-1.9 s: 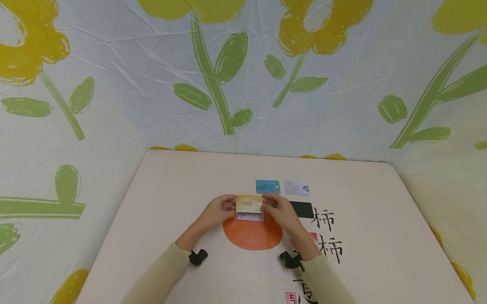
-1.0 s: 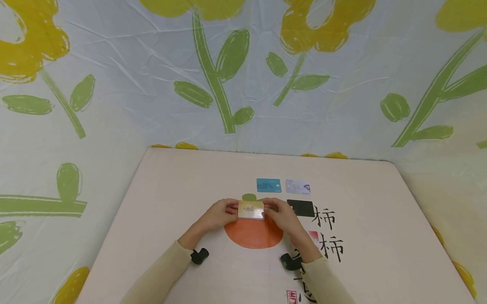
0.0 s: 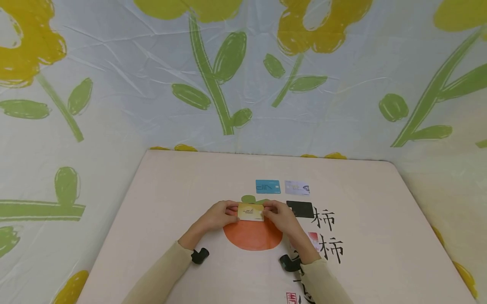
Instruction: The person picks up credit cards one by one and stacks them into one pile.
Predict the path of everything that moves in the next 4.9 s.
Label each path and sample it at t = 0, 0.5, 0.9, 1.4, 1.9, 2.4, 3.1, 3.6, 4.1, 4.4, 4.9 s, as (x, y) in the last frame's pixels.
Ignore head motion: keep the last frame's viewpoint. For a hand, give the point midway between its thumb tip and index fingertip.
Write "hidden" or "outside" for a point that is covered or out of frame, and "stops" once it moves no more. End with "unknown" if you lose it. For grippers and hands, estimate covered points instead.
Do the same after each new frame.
left hand: (248, 213) (247, 213) (247, 213) (247, 205) (255, 188) (263, 183) stops
right hand: (270, 209) (270, 209) (270, 209) (272, 207) (284, 188) (288, 182) stops

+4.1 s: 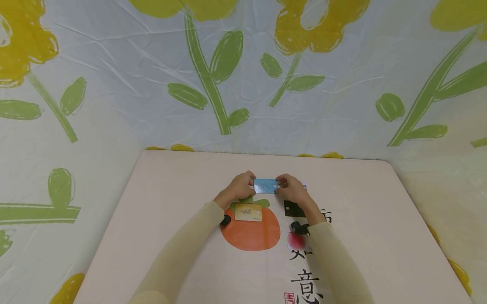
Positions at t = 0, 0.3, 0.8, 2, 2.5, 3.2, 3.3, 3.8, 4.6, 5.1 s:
blue card: (265, 186) (264, 186) (264, 185) (254, 189) (250, 196) (248, 206) (248, 207) stops
left hand: (264, 185) (263, 185) (263, 183) (251, 187) (246, 195) (245, 205) (245, 206) (246, 208) stops
right hand: (284, 184) (283, 184) (283, 183) (275, 187) (271, 194) (269, 203) (269, 204) (269, 207) stops

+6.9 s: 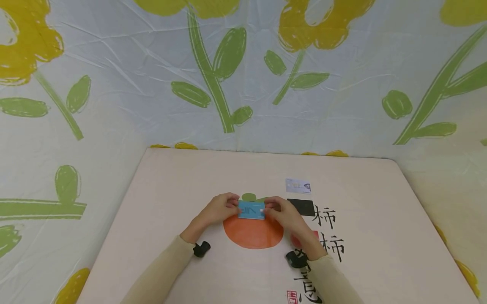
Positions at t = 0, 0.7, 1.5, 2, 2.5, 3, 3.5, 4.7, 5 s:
pale lavender card: (298, 186) (298, 186) (298, 186) (298, 185) (298, 186) (298, 185) (298, 184) (288, 184) (283, 185)
left hand: (248, 205) (273, 188) (292, 184) (295, 184) (295, 184) (295, 184) (294, 183) (286, 183) (280, 183)
right hand: (273, 206) (299, 191) (321, 183) (316, 186) (317, 187) (318, 186) (317, 185) (310, 183) (304, 183)

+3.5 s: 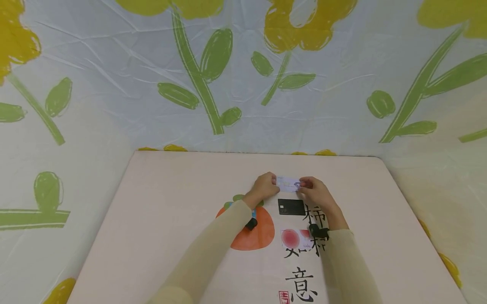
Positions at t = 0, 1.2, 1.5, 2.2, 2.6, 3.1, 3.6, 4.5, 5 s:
pale lavender card: (288, 184) (278, 184) (273, 185) (256, 188) (249, 192) (243, 200) (240, 206) (240, 211) (240, 211)
left hand: (284, 183) (276, 183) (271, 184) (255, 186) (247, 190) (240, 198) (238, 205) (239, 211) (239, 211)
right hand: (307, 184) (300, 183) (294, 183) (278, 185) (271, 188) (265, 196) (264, 202) (263, 208) (262, 208)

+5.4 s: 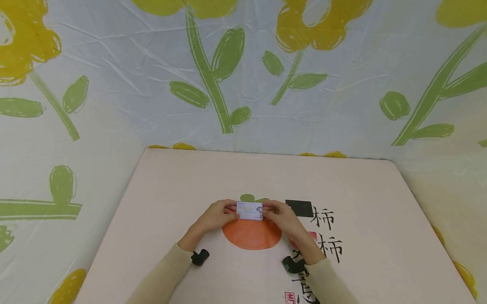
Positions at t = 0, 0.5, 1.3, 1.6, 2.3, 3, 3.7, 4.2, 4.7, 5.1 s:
left hand: (247, 210) (247, 210) (246, 211) (246, 207) (277, 202) (299, 205) (295, 207) (295, 207) (295, 208) (298, 206)
right hand: (270, 209) (270, 210) (269, 209) (273, 208) (295, 203) (317, 201) (317, 208) (318, 209) (319, 207) (319, 203)

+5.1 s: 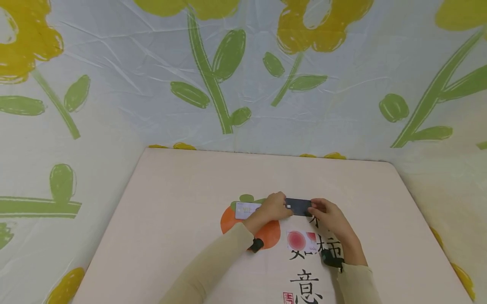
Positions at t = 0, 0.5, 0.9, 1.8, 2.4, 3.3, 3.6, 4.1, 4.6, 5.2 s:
black card: (298, 207) (298, 204) (288, 201) (254, 204) (247, 208) stops
left hand: (297, 206) (297, 201) (287, 196) (254, 197) (246, 203) stops
right hand: (318, 204) (320, 201) (311, 199) (278, 199) (270, 203) stops

